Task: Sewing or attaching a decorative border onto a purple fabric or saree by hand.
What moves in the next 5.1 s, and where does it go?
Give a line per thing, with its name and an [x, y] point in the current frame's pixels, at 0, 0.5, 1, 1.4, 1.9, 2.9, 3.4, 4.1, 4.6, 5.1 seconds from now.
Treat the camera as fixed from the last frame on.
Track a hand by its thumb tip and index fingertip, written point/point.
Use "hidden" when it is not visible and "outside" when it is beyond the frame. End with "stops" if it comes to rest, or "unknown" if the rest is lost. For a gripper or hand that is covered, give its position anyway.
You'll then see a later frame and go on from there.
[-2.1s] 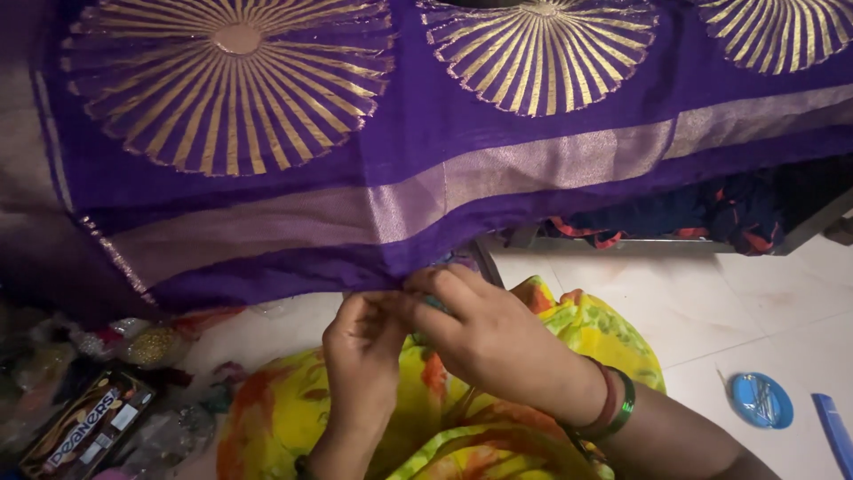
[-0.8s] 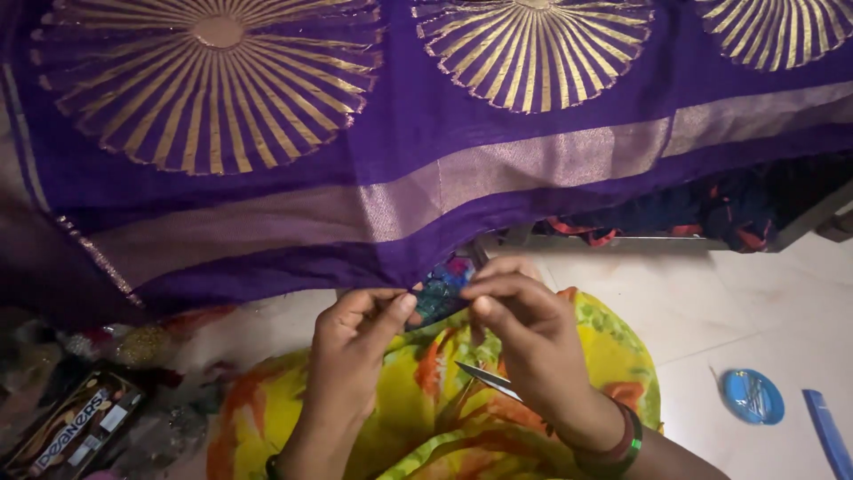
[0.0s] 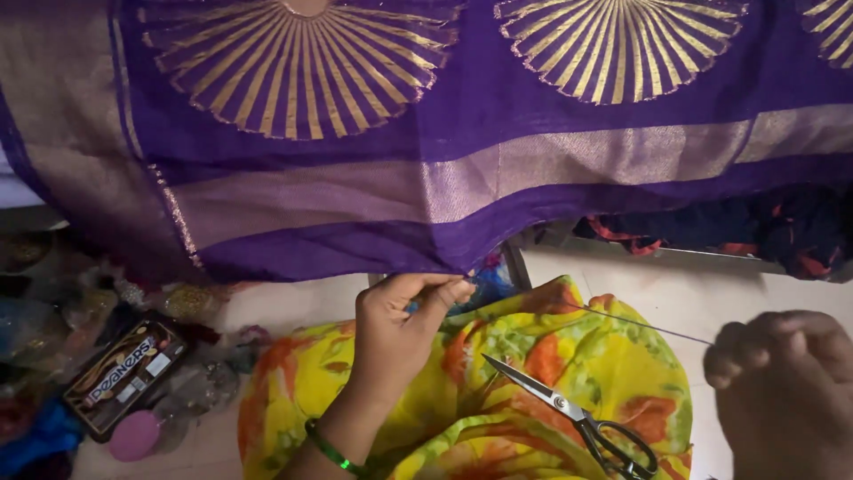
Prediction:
sewing needle with purple thread: [673, 333] [686, 357] [461, 314] [447, 308] [464, 283] hidden hidden [467, 288] [470, 295] [489, 302]
left hand: [459, 285]/[461, 280] [444, 278]/[439, 280] [465, 289]/[473, 289] [443, 293]/[450, 290] [450, 296]/[454, 289] [449, 285]/[442, 276] [448, 276]/[441, 269] [460, 301]/[454, 295] [454, 302]/[450, 301] [476, 324]/[478, 314]
right hand: [800, 348]/[777, 349] [785, 362]/[766, 361] [529, 310]/[517, 293] [457, 274]/[455, 278] [484, 282]/[486, 275] [484, 289]/[461, 242] [477, 286]/[460, 261] [484, 304]/[481, 292] [502, 298]/[492, 295] [498, 337]/[501, 319]

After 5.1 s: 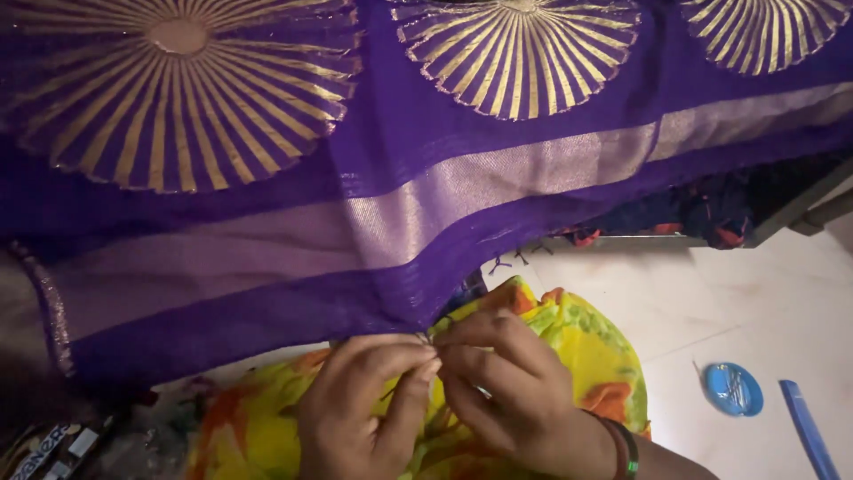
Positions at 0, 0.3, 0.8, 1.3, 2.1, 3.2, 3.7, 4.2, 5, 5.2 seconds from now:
black-handled scissors: [519, 415] [519, 415] [519, 415] [519, 415] [519, 415] [519, 415] [543, 421] [558, 425] [508, 372] [506, 370]
purple saree with gold motifs: [380, 160] [394, 166] [379, 170] [371, 169] [350, 188] [369, 156] [360, 158] [357, 180] [373, 173] [374, 171]
sewing needle with purple thread: [431, 339] [458, 328] [453, 341] [413, 336] [412, 333] [380, 354] [370, 303] [375, 296] [369, 303] [372, 303]
left hand: [421, 364]/[420, 355] [437, 371]/[450, 347] [442, 354]/[444, 336] [408, 344]/[397, 339] [400, 345]/[393, 338] [370, 317]/[368, 317] [369, 300]/[367, 303] [373, 298]/[377, 303] [364, 313]/[367, 312] [375, 320]/[375, 318]
right hand: [444, 373]/[444, 357] [468, 370]/[469, 354] [466, 351]/[473, 342] [430, 344]/[429, 337] [438, 344]/[428, 326] [455, 346]/[445, 335] unknown

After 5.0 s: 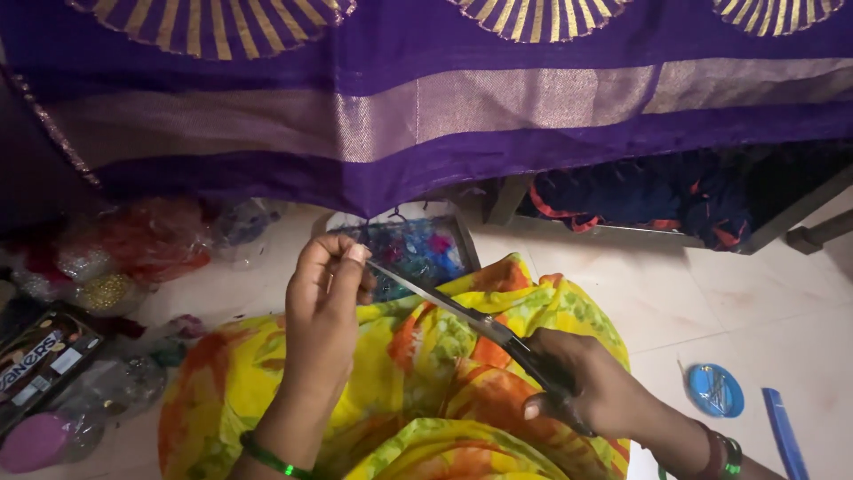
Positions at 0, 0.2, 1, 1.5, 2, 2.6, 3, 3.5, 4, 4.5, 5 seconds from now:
black-handled scissors: [496, 332] [495, 327] [500, 323] [486, 308] [493, 308] [534, 352] [546, 363] stops
purple saree with gold motifs: [380, 87] [382, 85] [381, 80] [379, 80] [379, 69] [379, 69] [379, 69] [379, 69] [379, 69] [375, 80] [373, 78]
sewing needle with purple thread: [365, 243] [368, 243] [361, 242] [359, 249] [352, 260] [385, 277] [405, 287] [429, 299] [464, 264] [394, 235] [375, 246]
left hand: [359, 251]/[361, 252] [368, 260]/[369, 259] [358, 258]/[356, 258] [356, 265]/[354, 264] [352, 266]/[348, 265] [416, 266]/[411, 265] [462, 316]/[463, 318] [392, 294]/[392, 288] [376, 234]/[367, 209] [346, 219]/[342, 240] [358, 240]/[356, 254]
right hand: [519, 412]/[538, 376] [514, 406]/[539, 371] [519, 404]/[548, 372] [503, 389]/[523, 341] [513, 379]/[529, 342] [580, 411]/[551, 380] [469, 371]/[453, 329] [498, 329]/[491, 321] [502, 251]/[511, 251] [404, 233]/[398, 228] [386, 250]/[380, 238]

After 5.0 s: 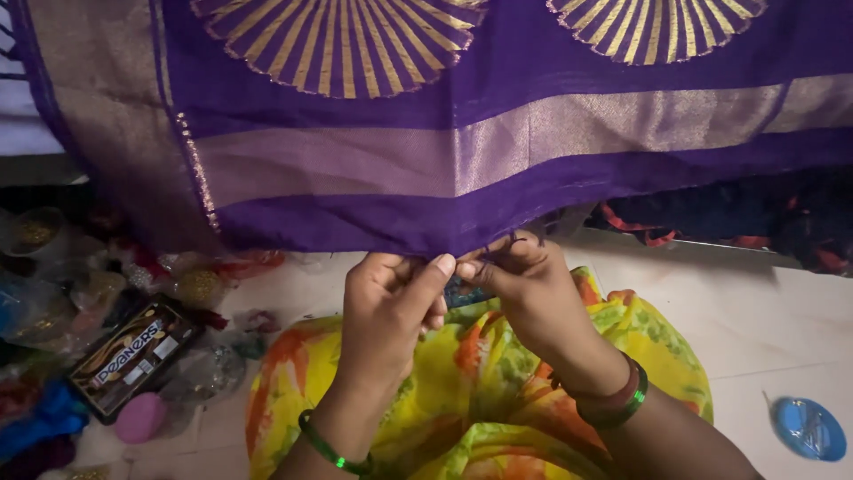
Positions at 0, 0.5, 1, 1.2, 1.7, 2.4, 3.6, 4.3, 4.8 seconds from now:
sewing needle with purple thread: [457, 264] [457, 263] [448, 291] [445, 303] [489, 312] [487, 320] hidden [466, 264] [456, 278]
left hand: [444, 259]/[440, 272] [446, 261]/[440, 277] [446, 259]/[438, 274] [447, 249]/[447, 267] [447, 258]/[449, 251] [457, 262]/[468, 265] [430, 272]/[424, 266] [442, 278]/[448, 268] [440, 275]/[452, 268]
right hand: [467, 268]/[462, 257] [478, 266]/[484, 257] [478, 270]/[473, 253] [472, 315]/[468, 306] [518, 332]/[509, 331] [514, 340]/[500, 333] [467, 292]/[432, 253] [490, 260]/[488, 252] [477, 287]/[468, 277]

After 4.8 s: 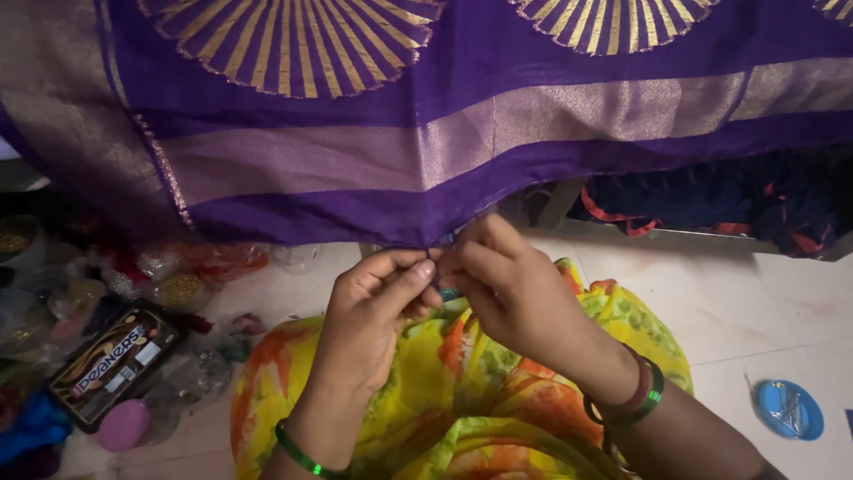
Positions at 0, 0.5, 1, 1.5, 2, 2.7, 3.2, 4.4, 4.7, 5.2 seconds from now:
sewing needle with purple thread: [437, 271] [439, 276] [441, 270] [442, 251] [463, 267] [489, 286] [457, 334] [447, 253] [447, 250] [445, 258]
left hand: [422, 268]/[434, 261] [421, 265]/[431, 257] [418, 265]/[429, 256] [408, 263]/[405, 245] [415, 275]/[409, 251] [403, 262]/[404, 258] [400, 243]/[394, 249] [433, 275]/[434, 250] [422, 282]/[431, 256] [412, 291]/[413, 277]
right hand: [458, 278]/[448, 268] [453, 294]/[443, 275] [452, 298]/[454, 268] [480, 275]/[470, 245] [498, 277]/[490, 262] [546, 293]/[544, 288] [484, 365]/[483, 361] [457, 288]/[456, 266] [463, 290]/[462, 269] [453, 291]/[393, 240]

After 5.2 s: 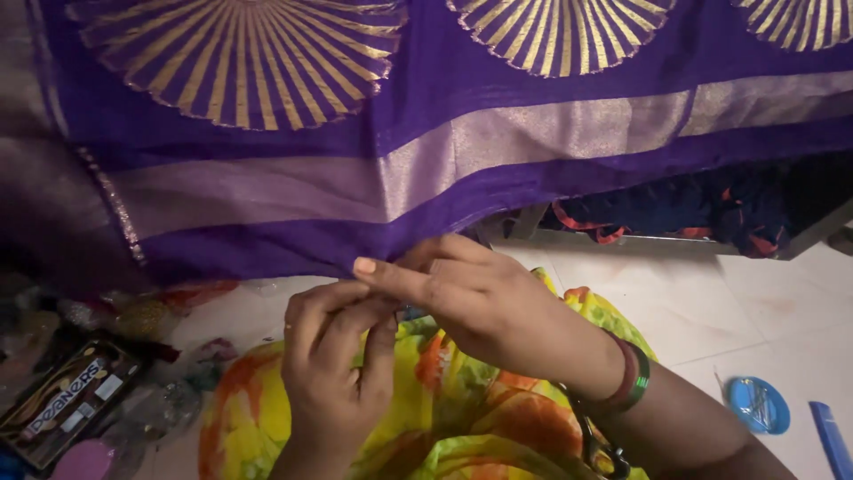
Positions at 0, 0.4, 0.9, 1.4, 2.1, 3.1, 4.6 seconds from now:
sewing needle with purple thread: [418, 276] [417, 283] [416, 292] [424, 292] [429, 282] hidden [421, 294]
left hand: [386, 311]/[386, 297] [379, 300]/[377, 293] [408, 306]/[403, 296] [415, 313]/[408, 306] [397, 299]/[395, 300] [403, 329]/[412, 307] [412, 311]/[409, 306]
right hand: [426, 310]/[363, 263] [415, 320]/[389, 290] [465, 297]/[430, 286] [443, 302]/[440, 299] [457, 283]/[445, 278] [461, 321]/[440, 301] [446, 297]/[440, 293]

